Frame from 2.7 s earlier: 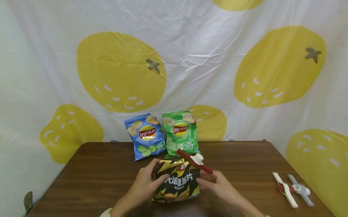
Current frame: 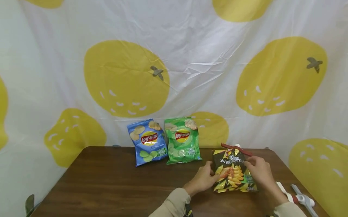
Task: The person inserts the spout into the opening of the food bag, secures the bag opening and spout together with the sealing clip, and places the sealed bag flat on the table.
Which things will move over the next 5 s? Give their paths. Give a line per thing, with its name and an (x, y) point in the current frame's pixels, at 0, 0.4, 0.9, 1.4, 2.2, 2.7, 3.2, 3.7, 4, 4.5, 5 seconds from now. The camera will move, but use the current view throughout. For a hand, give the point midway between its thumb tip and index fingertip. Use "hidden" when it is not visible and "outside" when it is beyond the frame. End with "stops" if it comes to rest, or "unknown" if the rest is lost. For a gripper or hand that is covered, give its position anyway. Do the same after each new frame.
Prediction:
green Lay's chip bag: (183, 140) (183, 140) (182, 140) (182, 140) (182, 138) (183, 139) (183, 161) (179, 185) stops
left hand: (216, 165) (189, 150) (170, 144) (172, 148) (172, 146) (172, 147) (171, 169) (165, 193) (166, 197) stops
right hand: (243, 157) (222, 144) (198, 144) (197, 151) (199, 149) (201, 149) (203, 168) (201, 195) (208, 197) (269, 175) (276, 186)

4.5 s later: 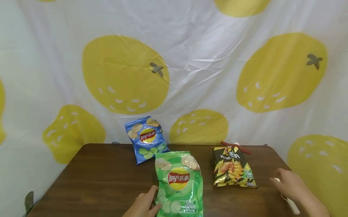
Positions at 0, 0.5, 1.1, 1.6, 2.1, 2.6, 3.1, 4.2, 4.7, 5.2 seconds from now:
white sealing clip: (289, 198) (287, 196) (283, 196) (269, 184) (237, 178) (196, 197) outside (173, 216) hidden hidden
left hand: (166, 194) (165, 194) (166, 191) (163, 185) (173, 183) (188, 187) (174, 214) (174, 214) unknown
right hand: (268, 172) (274, 182) (267, 183) (259, 178) (231, 175) (196, 194) (186, 214) unknown

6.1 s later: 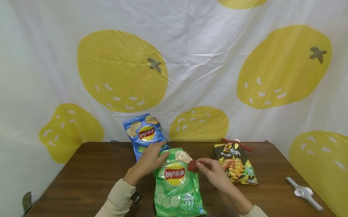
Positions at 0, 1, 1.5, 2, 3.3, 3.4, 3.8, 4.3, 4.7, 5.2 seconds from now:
red spout: (194, 166) (192, 166) (195, 170) (204, 157) (197, 160) (197, 160) stops
left hand: (170, 145) (173, 142) (179, 150) (180, 154) (181, 151) (184, 151) (187, 158) (187, 158) (187, 156) (190, 157)
right hand: (195, 160) (195, 159) (197, 163) (207, 152) unknown

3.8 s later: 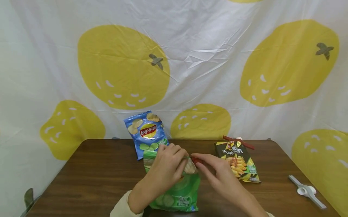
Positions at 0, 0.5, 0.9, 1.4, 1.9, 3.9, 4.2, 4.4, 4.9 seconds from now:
red spout: (197, 161) (199, 162) (199, 162) (200, 161) (198, 164) (192, 160) (190, 159) stops
left hand: (189, 156) (189, 156) (190, 154) (193, 155) (198, 167) (194, 159) (192, 157) stops

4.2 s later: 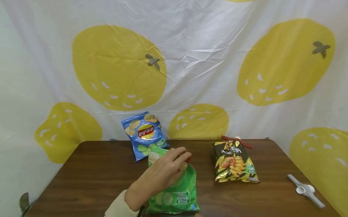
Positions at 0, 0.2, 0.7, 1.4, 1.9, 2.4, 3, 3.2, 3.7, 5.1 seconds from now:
white sealing clip: hidden hidden (192, 206) (198, 170) (188, 170) (189, 168) (189, 167) (189, 167) (190, 170) (188, 170)

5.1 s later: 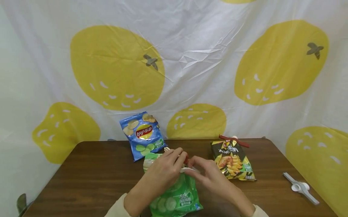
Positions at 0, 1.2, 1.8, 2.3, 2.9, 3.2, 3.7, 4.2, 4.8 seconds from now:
green Lay's chip bag: (173, 184) (175, 183) (171, 184) (172, 184) (173, 185) (175, 185) (176, 186) (175, 185) (179, 172)
white sealing clip: (186, 169) (188, 166) (184, 167) (184, 169) (184, 170) (186, 165) (187, 165) (188, 163) (187, 145)
red spout: (186, 160) (187, 158) (189, 164) (190, 166) (190, 167) (193, 163) (193, 163) (192, 160) (189, 142)
left hand: (186, 158) (187, 157) (178, 159) (178, 165) (177, 165) (175, 149) (167, 166) (165, 165) (168, 151)
right hand: (189, 167) (185, 159) (184, 164) (184, 166) (185, 168) (188, 162) (190, 162) (199, 188) (196, 168)

